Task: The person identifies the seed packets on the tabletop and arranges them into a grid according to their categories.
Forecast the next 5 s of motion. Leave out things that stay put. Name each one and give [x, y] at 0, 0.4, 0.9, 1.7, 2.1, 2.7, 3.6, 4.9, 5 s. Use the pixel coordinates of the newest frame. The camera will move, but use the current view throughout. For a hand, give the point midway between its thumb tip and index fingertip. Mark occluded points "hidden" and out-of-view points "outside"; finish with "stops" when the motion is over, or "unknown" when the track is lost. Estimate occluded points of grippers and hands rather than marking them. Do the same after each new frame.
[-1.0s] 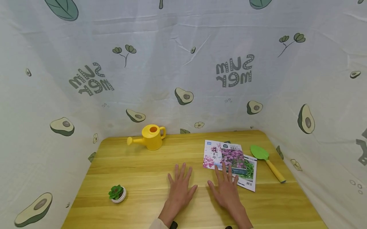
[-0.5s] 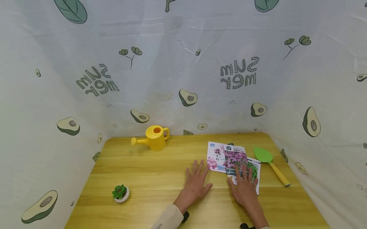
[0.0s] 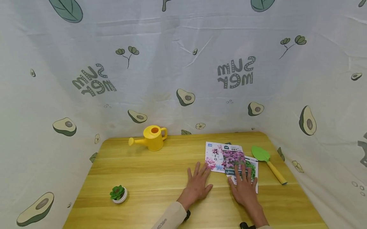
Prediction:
white seed packet with pink blossoms: [217, 157] [215, 159] [203, 164] [198, 174] [195, 175] [192, 180] [187, 185] [180, 197] [180, 198]
left hand: [219, 177] [216, 179] [209, 185] [204, 189] [203, 185] [201, 188] [198, 191] [192, 202] [192, 203]

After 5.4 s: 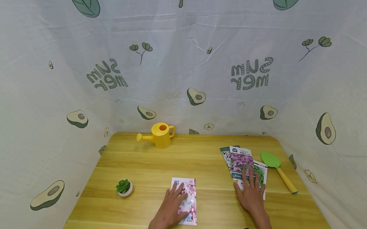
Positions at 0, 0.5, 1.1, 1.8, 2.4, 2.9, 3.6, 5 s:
purple flower seed packet: [242, 163] [242, 163] [241, 164] [241, 164] [238, 167] [235, 170] [233, 173] [228, 178]
right hand: [246, 178] [246, 178] [246, 172] [243, 169] [239, 173] [237, 177] [234, 180] [233, 183]

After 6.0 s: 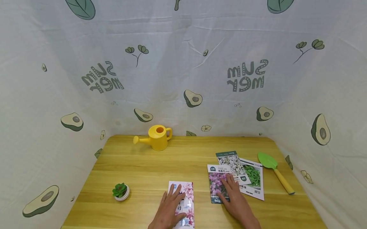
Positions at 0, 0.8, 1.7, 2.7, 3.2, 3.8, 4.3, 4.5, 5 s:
purple flower seed packet: [221, 183] [219, 186] [215, 191] [213, 195] [213, 197] [212, 200] [211, 202] stops
right hand: [227, 188] [224, 191] [220, 196] [217, 200] [215, 201] [214, 202] [214, 204] stops

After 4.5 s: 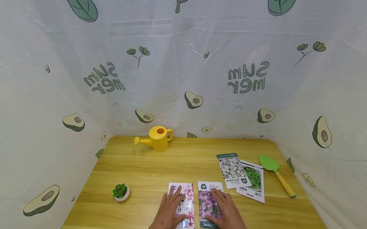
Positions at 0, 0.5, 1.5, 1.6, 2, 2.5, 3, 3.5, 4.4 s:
right hand: [214, 207] [214, 208] [213, 209] [213, 209] [213, 205] [226, 192] [240, 184] [246, 185] [245, 186]

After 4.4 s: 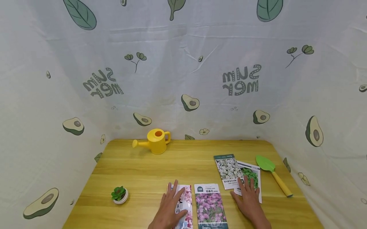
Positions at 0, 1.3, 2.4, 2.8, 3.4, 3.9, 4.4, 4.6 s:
green-edged white flower seed packet: [229, 170] [229, 170] [228, 169] [226, 168] [222, 165] [220, 164] stops
left hand: [193, 202] [237, 194] [237, 193] [234, 191] [227, 186] [224, 183] stops

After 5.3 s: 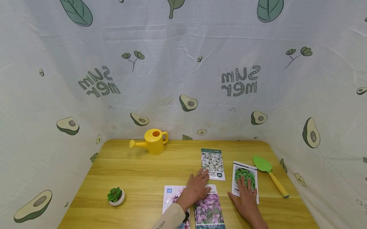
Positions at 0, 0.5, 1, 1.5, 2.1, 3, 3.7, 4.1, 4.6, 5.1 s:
green-edged white flower seed packet: [213, 163] [209, 163] [205, 164] [202, 164] [197, 163] [192, 163] [189, 164] [188, 164] [185, 165] [182, 166]
left hand: [217, 182] [213, 182] [210, 181] [206, 181] [201, 181] [195, 181] [191, 182] [190, 183] [187, 184] [184, 184]

